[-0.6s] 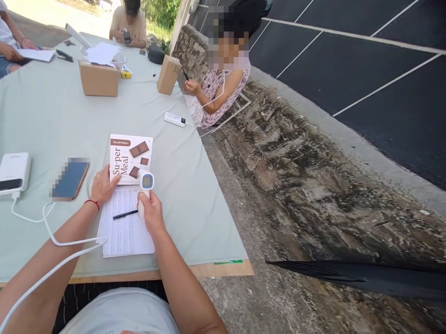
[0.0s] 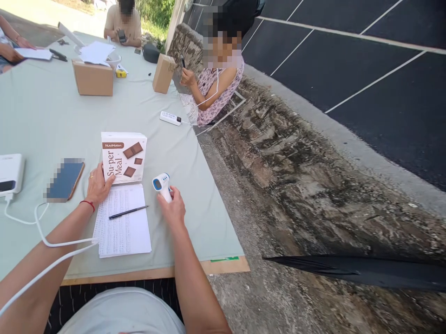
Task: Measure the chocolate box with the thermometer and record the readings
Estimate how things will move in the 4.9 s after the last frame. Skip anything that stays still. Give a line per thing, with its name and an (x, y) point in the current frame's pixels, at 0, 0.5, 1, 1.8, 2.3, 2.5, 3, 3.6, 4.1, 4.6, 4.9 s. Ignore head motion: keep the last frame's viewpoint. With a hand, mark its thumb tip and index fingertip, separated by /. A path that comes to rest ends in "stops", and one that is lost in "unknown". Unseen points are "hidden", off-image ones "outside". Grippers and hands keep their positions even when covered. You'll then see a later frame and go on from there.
white and blue infrared thermometer: (163, 186) (168, 197) stops
black pen: (128, 212) (124, 214) (152, 193) (145, 195) (145, 194) (146, 195) (147, 195) (146, 196) (147, 195) (144, 207) (123, 208)
left hand: (113, 175)/(105, 163) (122, 185)/(108, 163) (126, 194)/(108, 162) (128, 194)/(110, 162) (127, 194)/(110, 162) (128, 194)/(110, 162) (127, 194)/(111, 163) (127, 194)/(111, 163) (124, 187)/(111, 162) (117, 176)/(107, 163) (115, 174)/(108, 165)
right hand: (158, 194)/(164, 189) (143, 210)/(138, 209) (140, 192)/(141, 192) (138, 193)/(137, 195) (138, 193)/(138, 194) (138, 193)/(138, 194) (139, 193)/(138, 194) (139, 193)/(139, 195) (140, 193)/(140, 194) (147, 192)/(143, 190) (144, 207)/(140, 201)

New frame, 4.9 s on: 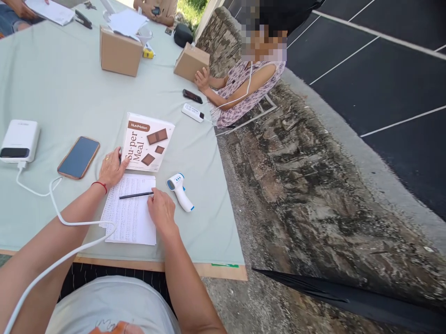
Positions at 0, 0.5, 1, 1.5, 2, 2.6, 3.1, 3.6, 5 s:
white and blue infrared thermometer: (180, 191) (173, 184) (151, 171) (150, 170) (162, 172) (186, 178) (175, 183) (180, 191) (180, 191)
black pen: (137, 195) (136, 195) (136, 195) (136, 195) (136, 195) (136, 195) (136, 195) (142, 191) (162, 187)
left hand: (127, 158)/(121, 148) (126, 158)/(122, 150) (125, 157)/(122, 151) (125, 157)/(123, 151) (128, 159)/(120, 149) (126, 159)/(116, 144) (128, 163)/(122, 147) (135, 179)/(122, 145) (135, 179)/(122, 146)
right hand: (152, 198)/(148, 190) (170, 189)/(173, 189) (143, 171)/(143, 180) (142, 171)/(140, 178) (151, 179)/(152, 177) (172, 183)/(172, 183) (171, 191)/(173, 185) (155, 195)/(151, 196) (148, 184)/(147, 186)

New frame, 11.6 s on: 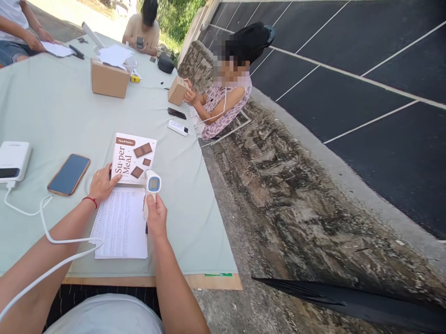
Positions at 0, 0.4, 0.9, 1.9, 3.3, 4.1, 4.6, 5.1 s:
white and blue infrared thermometer: (153, 186) (167, 190) (171, 201) stops
black pen: (146, 228) (146, 228) (146, 228) (153, 206) stops
left hand: (119, 173)/(114, 167) (118, 175)/(108, 161) (122, 180)/(114, 163) (127, 192)/(112, 159) stops
right hand: (148, 194)/(142, 197) (163, 198)/(170, 193) (156, 201)/(157, 199) (139, 200)/(139, 198) stops

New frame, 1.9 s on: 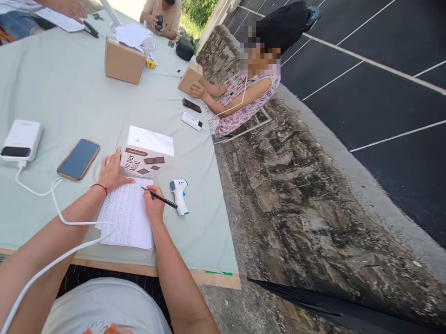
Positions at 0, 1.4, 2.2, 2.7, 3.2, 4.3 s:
left hand: (133, 182)/(121, 146) (133, 181)/(122, 147) (133, 181)/(122, 147) (133, 181)/(122, 147) (132, 181)/(122, 147) (130, 169)/(121, 147)
right hand: (146, 190)/(145, 189) (145, 190)/(144, 192) (145, 189)/(144, 192) (146, 189)/(145, 191) (145, 190)/(145, 192) (156, 195)/(153, 187)

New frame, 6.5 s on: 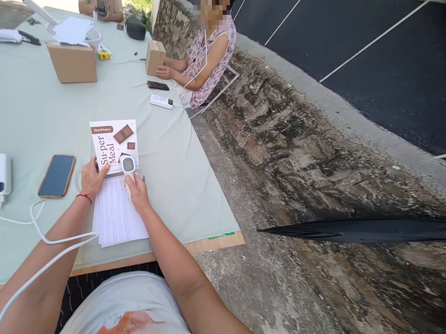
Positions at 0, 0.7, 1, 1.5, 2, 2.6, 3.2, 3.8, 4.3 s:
white Super Meal chocolate box: (114, 146) (115, 146) (117, 147) (125, 152) stops
white and blue infrared thermometer: (128, 168) (152, 173) (163, 177) (166, 183) stops
black pen: (144, 179) (144, 179) (144, 179) (145, 202) (145, 189) stops
left hand: (107, 164)/(102, 160) (106, 164)/(100, 157) (108, 168)/(98, 156) (119, 179)/(101, 155) (123, 185)/(100, 152) stops
right hand: (125, 173)/(123, 179) (149, 181)/(153, 175) (164, 187)/(166, 178) (146, 186)/(144, 182) (137, 183)/(131, 185) (132, 187)/(132, 188) stops

